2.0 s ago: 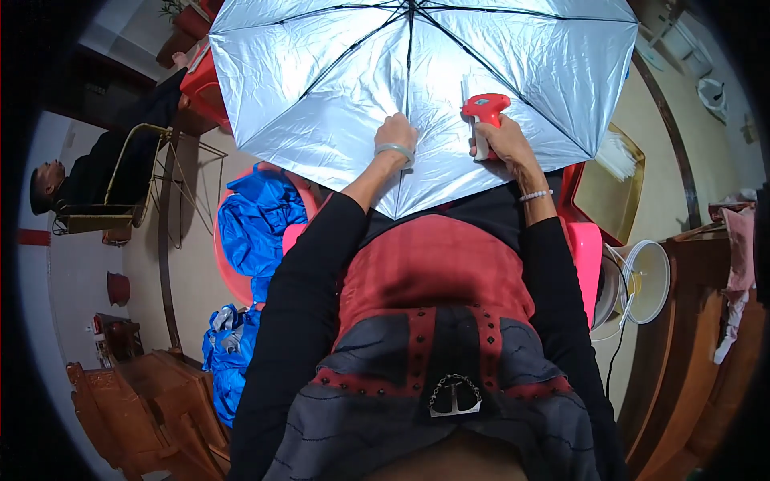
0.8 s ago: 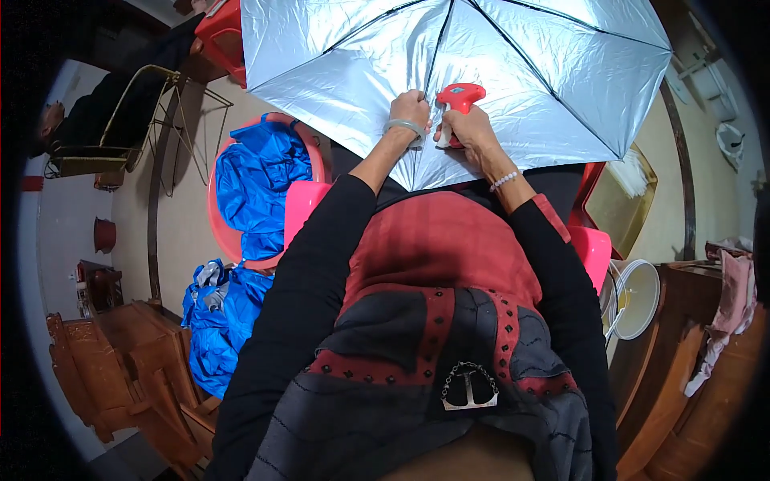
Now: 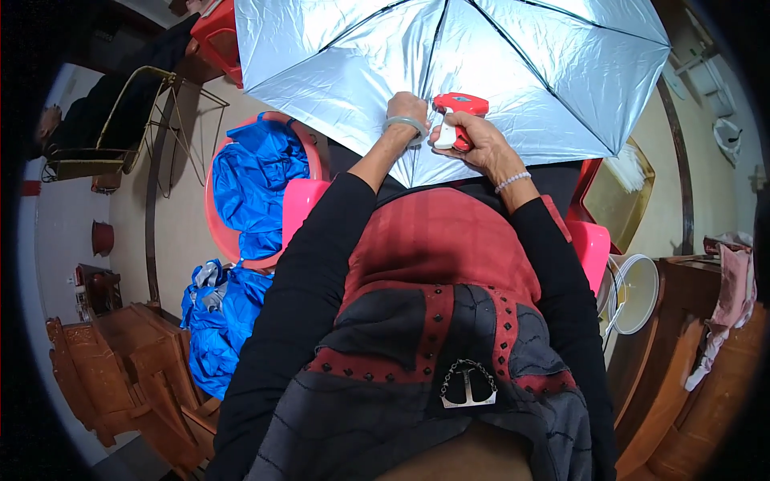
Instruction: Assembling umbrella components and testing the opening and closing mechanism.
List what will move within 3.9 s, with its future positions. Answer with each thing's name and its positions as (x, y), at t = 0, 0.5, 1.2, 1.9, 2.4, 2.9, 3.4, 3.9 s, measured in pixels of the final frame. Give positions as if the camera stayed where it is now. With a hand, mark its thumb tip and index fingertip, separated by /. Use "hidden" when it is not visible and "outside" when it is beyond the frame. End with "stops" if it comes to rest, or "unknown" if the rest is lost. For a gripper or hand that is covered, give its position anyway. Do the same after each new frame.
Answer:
open silver umbrella: (442, 51) (442, 54) (442, 57) (448, 48) (443, 44) (445, 28) (445, 27) (452, 20)
red tagging gun: (456, 115) (459, 117) (458, 116) (460, 111) (462, 99) (450, 101) (451, 101) (486, 61)
left hand: (424, 115)/(419, 112) (423, 103)/(426, 115) (424, 104)/(427, 111) (427, 105)/(429, 113) (422, 101)/(422, 107) (422, 98)/(420, 101) (424, 102)/(424, 107) (441, 75)/(435, 88)
right hand: (448, 118)/(442, 118) (451, 112)/(444, 117) (448, 113)/(442, 116) (444, 118)/(445, 121) (450, 111)/(445, 112) (444, 114)/(438, 121) (442, 116)/(439, 124) (480, 78)/(483, 86)

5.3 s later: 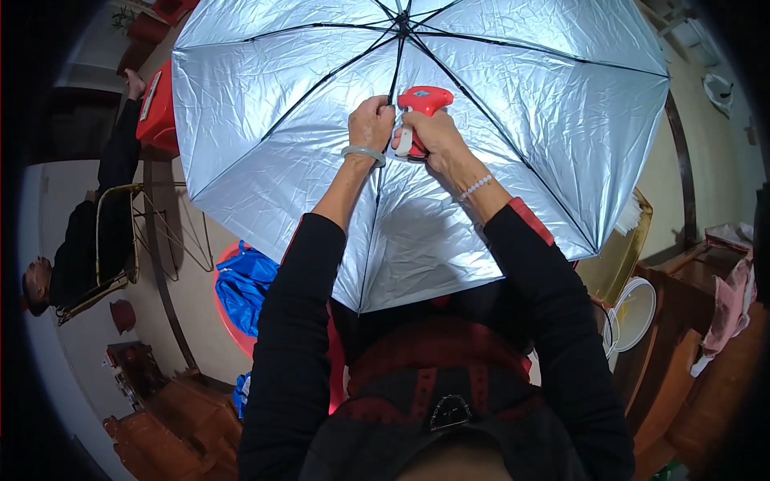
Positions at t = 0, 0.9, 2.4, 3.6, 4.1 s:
red tagging gun: (421, 111) (426, 111) (437, 102) (435, 114) (435, 114)
left hand: (389, 107)/(385, 99) (393, 107)/(393, 102) (394, 98)/(383, 90) (400, 110)/(402, 107) (400, 110)/(402, 107)
right hand: (405, 119)/(402, 118) (418, 105)/(409, 108) (422, 110)/(418, 108) stops

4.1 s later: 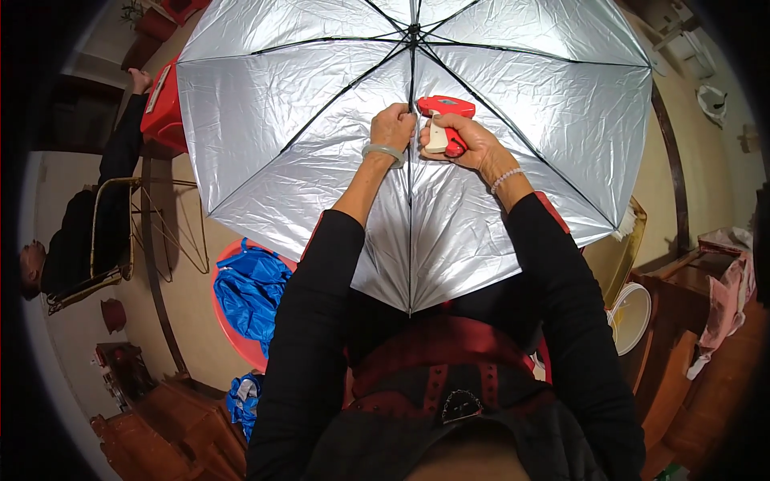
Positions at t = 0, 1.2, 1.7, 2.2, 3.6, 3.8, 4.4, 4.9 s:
red tagging gun: (445, 120) (493, 92) (440, 117) (445, 121) (447, 118) (442, 116) (467, 111) (457, 109)
left hand: (411, 116)/(412, 114) (372, 92)/(369, 89) (412, 118)/(406, 111) (411, 115)/(409, 111) (411, 117)/(413, 114) (408, 117)/(408, 113) (413, 116)/(414, 116) (394, 99)/(381, 98)
right hand: (437, 117)/(428, 119) (482, 98)/(477, 100) (427, 120)/(423, 121) (436, 115)/(427, 115) (436, 117)/(427, 121) (431, 120)/(425, 121) (457, 113)/(448, 114) (447, 117)/(443, 112)

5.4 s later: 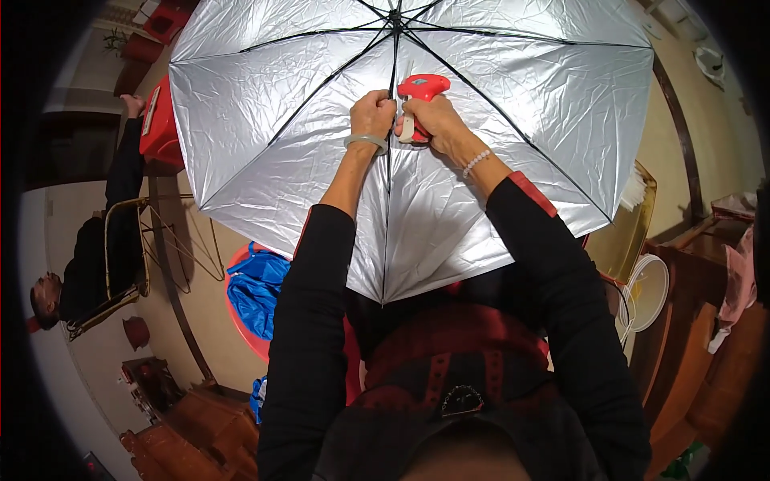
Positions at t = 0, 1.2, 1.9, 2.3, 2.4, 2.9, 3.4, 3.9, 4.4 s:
red tagging gun: (420, 99) (426, 100) (476, 67) (425, 99) (422, 99) (428, 102) (430, 101) (428, 96) (461, 75)
left hand: (391, 102)/(386, 95) (393, 103)/(397, 100) (354, 89)/(352, 87) (394, 103)/(389, 95) (393, 102)/(389, 93) (394, 97)/(393, 89) (393, 97)/(391, 88) (397, 101)/(401, 95) (372, 98)/(376, 96)
right hand: (405, 106)/(405, 104) (414, 104)/(414, 106) (463, 76)/(458, 77) (411, 106)/(409, 105) (409, 105)/(406, 106) (418, 100)/(409, 100) (422, 99)/(412, 101) (415, 101)/(415, 102) (450, 83)/(444, 83)

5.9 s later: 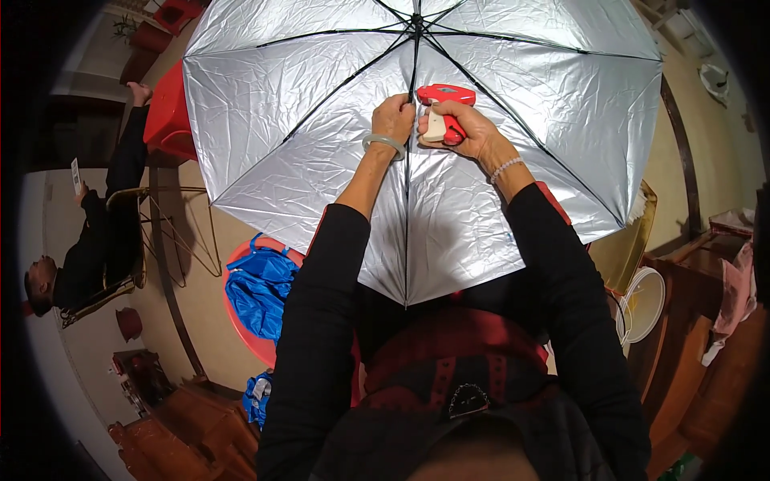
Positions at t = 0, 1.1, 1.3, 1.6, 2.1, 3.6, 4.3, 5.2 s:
red tagging gun: (444, 108) (465, 94) (441, 100) (429, 102) (437, 105) (449, 100) stops
left hand: (411, 105)/(408, 98) (367, 81)/(361, 81) (402, 100)/(398, 98) (399, 97)/(397, 91) (399, 100)/(400, 96) (406, 97)/(396, 95) (413, 105)/(408, 96) (410, 104)/(410, 100)
right hand: (436, 106)/(427, 108) (453, 97)/(449, 96) (426, 103)/(425, 104) (415, 105)/(412, 105) (427, 100)/(418, 106) (434, 104)/(431, 103) (436, 102)/(426, 104) (441, 101)/(431, 107)

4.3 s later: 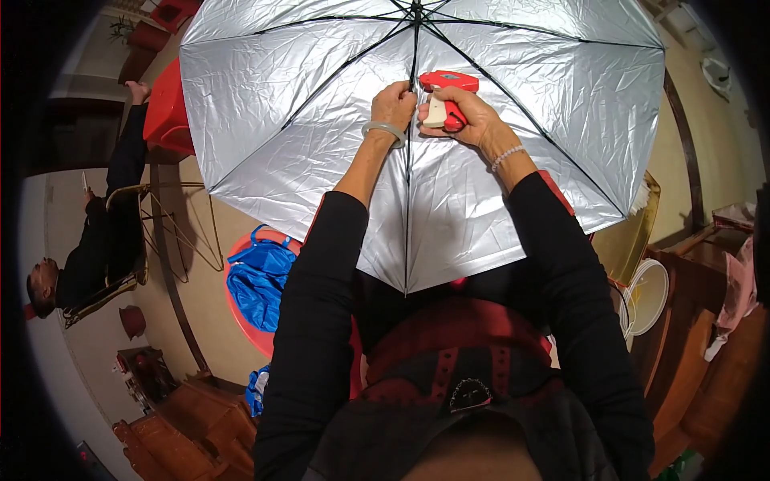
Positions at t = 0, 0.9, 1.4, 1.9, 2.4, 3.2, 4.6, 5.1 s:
open silver umbrella: (416, 82) (417, 81) (416, 80) (418, 81) (417, 83) (416, 84) (415, 77) (423, 49)
red tagging gun: (446, 95) (452, 94) (451, 93) (452, 93) (452, 92) (447, 92) (457, 87) (449, 67)
left hand: (414, 95)/(408, 86) (411, 93)/(411, 90) (412, 95)/(412, 89) (411, 94)/(411, 89) (413, 95)/(412, 89) (415, 95)/(414, 90) (429, 96)/(426, 87) (416, 92)/(419, 82)

